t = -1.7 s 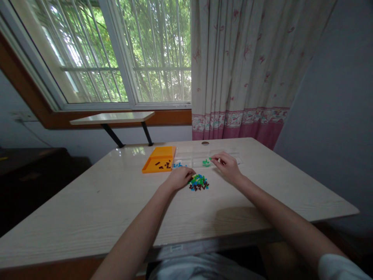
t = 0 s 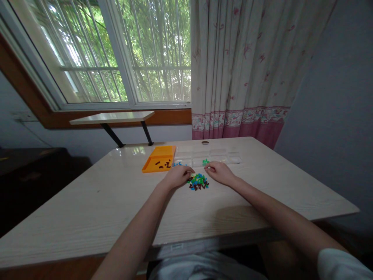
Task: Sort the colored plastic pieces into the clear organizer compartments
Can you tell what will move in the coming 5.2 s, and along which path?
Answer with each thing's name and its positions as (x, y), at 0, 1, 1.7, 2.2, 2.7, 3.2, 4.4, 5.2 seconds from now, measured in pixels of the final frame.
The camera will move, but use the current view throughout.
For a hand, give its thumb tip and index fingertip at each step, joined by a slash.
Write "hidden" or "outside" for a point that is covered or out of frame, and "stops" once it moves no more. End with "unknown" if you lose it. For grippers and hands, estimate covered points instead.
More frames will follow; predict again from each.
small yellow plastic piece: hidden hidden (200, 170) (200, 170) (200, 170) (212, 159) (218, 155) hidden
left hand: (189, 174)/(194, 173) (194, 174)/(197, 175) (199, 172)/(201, 172) (200, 172)/(200, 172) (202, 172)/(200, 172) (187, 175)/(190, 176) stops
right hand: (207, 170)/(205, 169) (206, 172)/(204, 173) (202, 173)/(201, 174) (202, 172)/(201, 172) (203, 171)/(202, 170) (212, 160)/(211, 160) (219, 156)/(218, 155) (208, 169)/(206, 170)

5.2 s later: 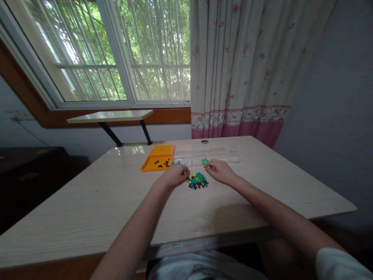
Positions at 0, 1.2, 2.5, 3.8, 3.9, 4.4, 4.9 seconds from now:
small green plastic piece: hidden (200, 171) (209, 159) hidden hidden hidden hidden
small green plastic piece: hidden hidden hidden (199, 169) (200, 170) (200, 170) (207, 161)
left hand: (186, 175)/(188, 177) (198, 172)/(199, 173) (184, 177)/(187, 178) (197, 172)/(198, 172) (197, 172)/(198, 172) (197, 171)/(198, 171) (187, 175)/(191, 175)
right hand: (207, 168)/(205, 169) (202, 173)/(201, 172) (210, 162)/(209, 161) (202, 173)/(200, 170) (202, 173)/(200, 170) (202, 172)/(201, 170) (209, 163)/(207, 161)

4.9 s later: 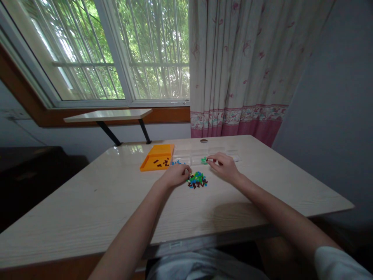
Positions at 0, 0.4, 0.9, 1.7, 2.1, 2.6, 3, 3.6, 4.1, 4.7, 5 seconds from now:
small dark brown plastic piece: hidden hidden (194, 167) (196, 165) (163, 159) hidden hidden hidden hidden hidden hidden
small green plastic piece: hidden hidden hidden hidden hidden (203, 169) (201, 171) (201, 169) (204, 164) (208, 157) (208, 157)
left hand: (187, 174)/(190, 174) (189, 174)/(191, 173) (193, 169)/(194, 169) (194, 167)/(194, 167) (164, 160)/(162, 160) (187, 166)/(188, 168) (201, 173)/(200, 175) (200, 171)/(199, 171) (194, 170)/(196, 170) (188, 175)/(191, 175) (188, 175)/(191, 176)
right hand: (209, 162)/(207, 159) (209, 162)/(207, 160) (207, 165)/(206, 163) (204, 171)/(202, 167) (206, 175)/(203, 174) (206, 171)/(204, 169) (204, 172)/(203, 171) (203, 172)/(202, 169) (206, 167)/(204, 165) (210, 161)/(207, 158) (210, 161)/(207, 159)

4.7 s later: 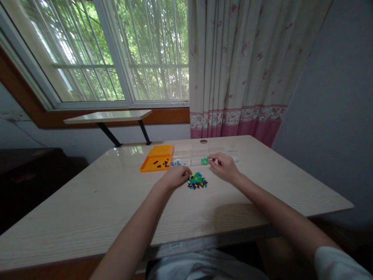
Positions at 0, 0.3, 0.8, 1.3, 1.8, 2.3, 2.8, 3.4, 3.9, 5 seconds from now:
small yellow plastic piece: hidden hidden hidden hidden hidden (201, 172) (205, 169) (203, 173) (202, 171) (211, 158)
left hand: (188, 176)/(191, 176) (188, 176)/(191, 177) (184, 178)/(188, 179) (183, 178)/(186, 179) (193, 170)/(193, 173) (201, 172)/(200, 174) (197, 169)/(197, 171) (203, 174)/(203, 175) (202, 173)/(201, 175) (190, 176)/(193, 176)
right hand: (210, 162)/(207, 159) (210, 162)/(207, 159) (208, 162)/(207, 160) (208, 164)/(206, 164) (202, 178)/(202, 177) (202, 175)/(203, 174) (206, 170)/(206, 172) (205, 176)/(206, 177) (203, 174)/(204, 173) (211, 160)/(211, 160)

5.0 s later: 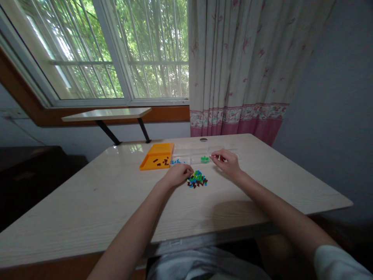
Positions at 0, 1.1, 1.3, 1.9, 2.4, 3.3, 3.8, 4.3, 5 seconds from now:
small yellow plastic piece: (212, 156) (220, 152) hidden hidden hidden hidden hidden hidden hidden
small blue plastic piece: hidden hidden hidden hidden (201, 170) (201, 169) (186, 150) (187, 150) hidden
left hand: (190, 173)/(192, 174) (189, 174)/(193, 175) (189, 174)/(192, 175) (191, 174)/(193, 175) (190, 174)/(193, 175) (199, 170)/(199, 169) (185, 154)/(184, 152) (185, 153)/(185, 150) (188, 161)/(188, 162)
right hand: (212, 157)/(211, 157) (222, 152)/(220, 153) (213, 159)/(211, 159) (206, 170)/(202, 169) (205, 173)/(201, 170) (202, 167)/(202, 171) (206, 179)/(207, 179) (208, 181)/(206, 181) (206, 171)/(205, 172)

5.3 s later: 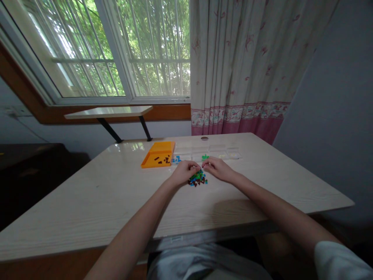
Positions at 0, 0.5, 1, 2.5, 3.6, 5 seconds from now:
small dark brown plastic piece: (202, 166) (201, 167) (200, 166) (161, 155) hidden hidden
small blue plastic piece: hidden hidden hidden hidden (201, 167) (191, 153)
left hand: (200, 168)/(201, 171) (199, 169)/(201, 170) (199, 168)/(200, 169) (162, 153)/(160, 156) (200, 168)/(201, 167) (191, 155)/(191, 152)

